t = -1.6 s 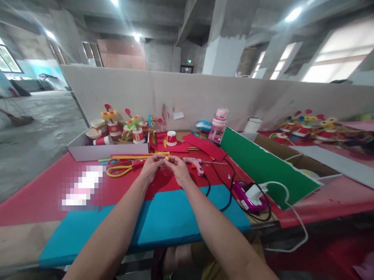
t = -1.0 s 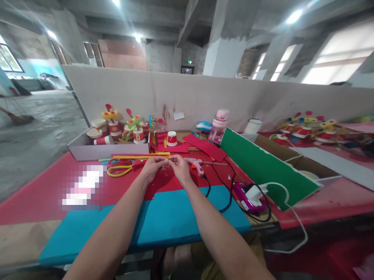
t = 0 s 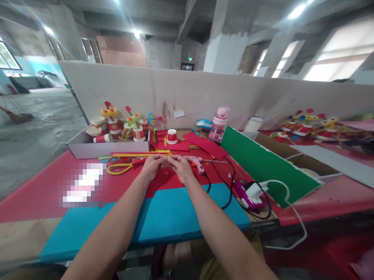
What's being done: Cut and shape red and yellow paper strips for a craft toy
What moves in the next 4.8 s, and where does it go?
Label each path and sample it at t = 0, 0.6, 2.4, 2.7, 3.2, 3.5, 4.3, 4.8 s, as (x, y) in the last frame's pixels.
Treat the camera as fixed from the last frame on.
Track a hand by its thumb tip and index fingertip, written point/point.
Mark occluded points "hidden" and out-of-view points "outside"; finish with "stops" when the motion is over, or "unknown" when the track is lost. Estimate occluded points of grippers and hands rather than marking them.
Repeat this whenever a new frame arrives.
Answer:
red and yellow folded paper piece: (167, 159) (167, 158) (180, 149) stops
yellow-handled scissors: (127, 166) (127, 166) (149, 146) (162, 162) (167, 166) stops
left hand: (168, 158)/(166, 159) (169, 158)/(168, 160) (155, 154)/(152, 145) (157, 168)/(161, 157) (162, 170)/(165, 160) stops
right hand: (168, 158)/(170, 158) (169, 158)/(170, 157) (182, 150)/(183, 150) (185, 148)/(186, 148) (185, 148)/(187, 148) (182, 149)/(185, 148) (181, 149)/(183, 150) (180, 149)/(182, 150)

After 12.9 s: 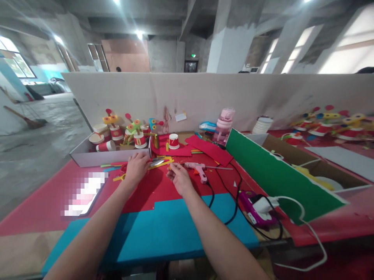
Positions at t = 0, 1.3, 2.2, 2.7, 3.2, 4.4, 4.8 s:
red and yellow folded paper piece: (169, 165) (162, 168) (164, 165) (165, 164) (161, 174) hidden hidden
left hand: (152, 162)/(151, 163) (165, 176)/(165, 164) (158, 168)/(159, 162) (158, 169)/(159, 163) (163, 178)/(164, 169) (159, 149)/(159, 152) (161, 145)/(162, 145)
right hand: (170, 164)/(171, 164) (164, 171)/(165, 168) (169, 167)/(170, 163) (170, 165)/(171, 162) (162, 174)/(164, 173) (161, 171)/(159, 174) (162, 172)/(160, 175)

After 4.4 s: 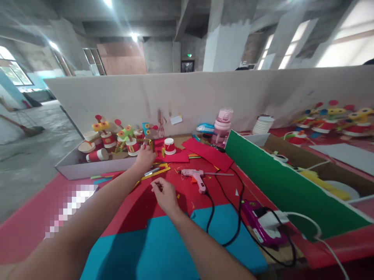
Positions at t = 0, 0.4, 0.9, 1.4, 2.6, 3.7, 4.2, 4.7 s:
red and yellow folded paper piece: hidden hidden hidden (161, 150) (157, 171) (159, 174) (158, 174) (162, 171)
left hand: (152, 157)/(153, 159) (154, 151)/(156, 151) (157, 160)/(156, 163) (165, 154)/(165, 151) (155, 175)/(156, 170) (155, 177)/(155, 174) (157, 177)/(157, 172) (165, 174)/(165, 173)
right hand: (153, 183)/(151, 186) (154, 184)/(152, 187) (152, 188)/(150, 190) (154, 185)/(153, 189) (161, 173)/(162, 169) (159, 175)/(161, 169) (158, 176)/(158, 173) (163, 174)/(167, 170)

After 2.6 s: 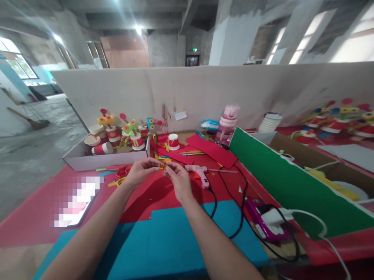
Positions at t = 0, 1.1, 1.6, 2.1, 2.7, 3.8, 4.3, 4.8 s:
left hand: (160, 169)/(160, 164) (160, 170)/(160, 168) (162, 171)/(161, 166) (170, 168)/(169, 168) (143, 161)/(143, 161) (143, 182)/(144, 176) (136, 169)/(141, 166) (137, 167)/(138, 168)
right hand: (166, 167)/(167, 163) (164, 169)/(166, 163) (163, 170)/(163, 167) (168, 168)/(172, 164) (167, 170)/(167, 172) (153, 180)/(151, 183) stops

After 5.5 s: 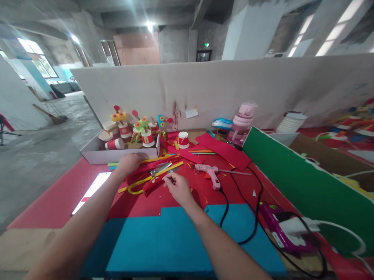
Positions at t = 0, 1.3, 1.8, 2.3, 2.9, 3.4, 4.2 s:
red-handled scissors: (154, 184) (154, 184) (154, 184) (162, 177) (157, 179) stops
light green paper strip: (113, 164) (151, 169) (181, 185) (186, 182) (186, 181) (176, 186) (180, 183)
long yellow paper strip: (155, 175) (155, 175) (155, 175) (166, 168) (160, 171) stops
left hand: (139, 161)/(139, 164) (146, 157)/(148, 158) (155, 173)/(155, 166) (159, 181)/(154, 176) (142, 166)/(143, 163) (146, 157)/(144, 159) (137, 156)/(137, 157)
right hand: (165, 177)/(163, 181) (167, 172)/(167, 168) (177, 165)/(175, 172) (185, 163)/(182, 169) (185, 163)/(181, 169) (169, 172)/(165, 179) (177, 166)/(172, 173)

